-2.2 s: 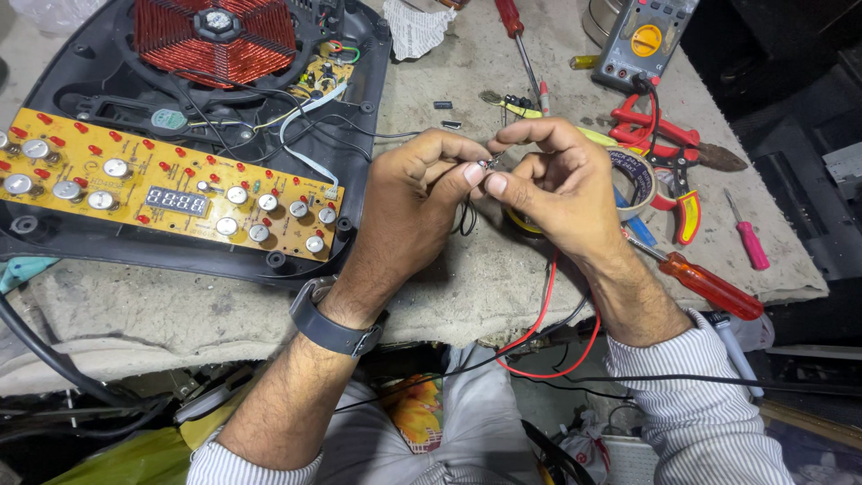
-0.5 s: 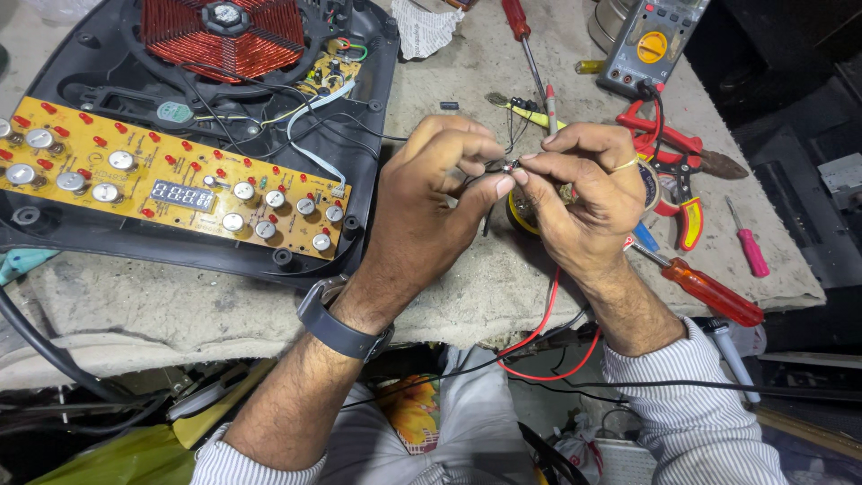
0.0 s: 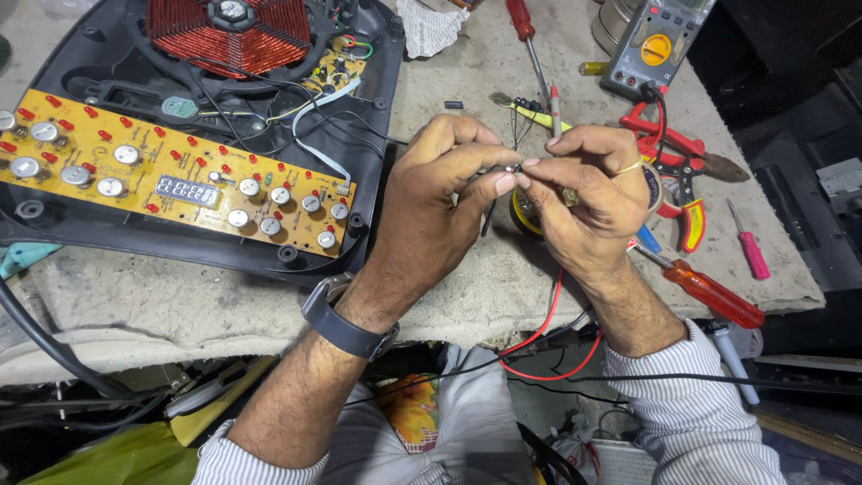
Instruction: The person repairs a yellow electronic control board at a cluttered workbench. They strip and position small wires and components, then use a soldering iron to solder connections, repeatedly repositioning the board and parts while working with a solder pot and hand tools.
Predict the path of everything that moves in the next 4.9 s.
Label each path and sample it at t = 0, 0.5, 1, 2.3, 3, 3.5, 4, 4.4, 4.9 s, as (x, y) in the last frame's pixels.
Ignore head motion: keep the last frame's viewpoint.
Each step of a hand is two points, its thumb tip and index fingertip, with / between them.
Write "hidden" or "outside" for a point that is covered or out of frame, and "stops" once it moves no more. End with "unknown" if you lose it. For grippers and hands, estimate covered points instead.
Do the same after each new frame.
left hand: (515, 178)/(515, 156) (518, 186)/(504, 143) (510, 182)/(506, 148) (498, 191)/(522, 173) (503, 171)/(500, 114) (501, 166)/(485, 114) stops
right hand: (516, 176)/(533, 165) (536, 178)/(552, 160) (532, 182)/(548, 166) (528, 183)/(542, 167) (525, 184)/(542, 168) (519, 195)/(539, 173) (538, 176)/(550, 155) (525, 168)/(541, 146) (517, 174)/(533, 153)

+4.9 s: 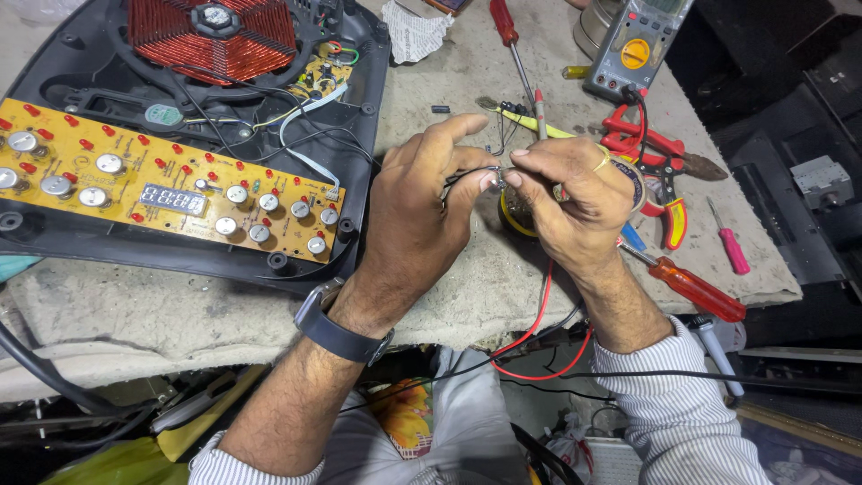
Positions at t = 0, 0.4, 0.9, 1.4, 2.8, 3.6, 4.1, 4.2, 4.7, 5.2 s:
left hand: (492, 172)/(479, 119) (494, 170)/(479, 116) (490, 169)/(477, 134) (492, 172)/(484, 150) (494, 179)/(484, 147) (495, 181)/(482, 142) (489, 174)/(478, 138) (490, 172)/(475, 134) (485, 169)/(470, 130) (481, 167)/(464, 121)
right hand: (506, 176)/(521, 155) (505, 176)/(520, 153) (502, 189)/(516, 166) (502, 182)/(504, 154) (506, 181)/(509, 158) (525, 173)/(519, 174) (540, 154)/(539, 161) (554, 143)/(549, 154) (671, 81)/(576, 79) (497, 175)/(491, 150)

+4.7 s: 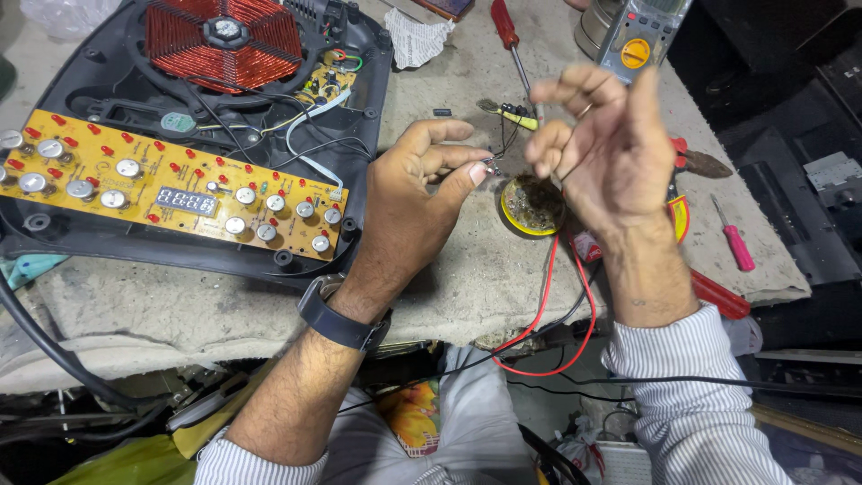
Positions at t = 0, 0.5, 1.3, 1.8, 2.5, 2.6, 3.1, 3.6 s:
small metal component with thin black wires: (492, 171) (489, 162) (495, 170) (486, 162) stops
left hand: (481, 166)/(466, 129) (476, 164)/(460, 121) (478, 175)/(466, 138) (489, 170)/(489, 144) (477, 164)/(473, 154) (476, 163)/(474, 153) (480, 162)/(477, 141) (483, 164)/(481, 147)
right hand: (657, 76)/(567, 77) (494, 172)/(488, 149) (499, 171)/(485, 166) (495, 170)/(486, 166) (498, 166)/(486, 166) (497, 166)/(485, 167) (499, 160)/(486, 164) (496, 168)/(484, 164)

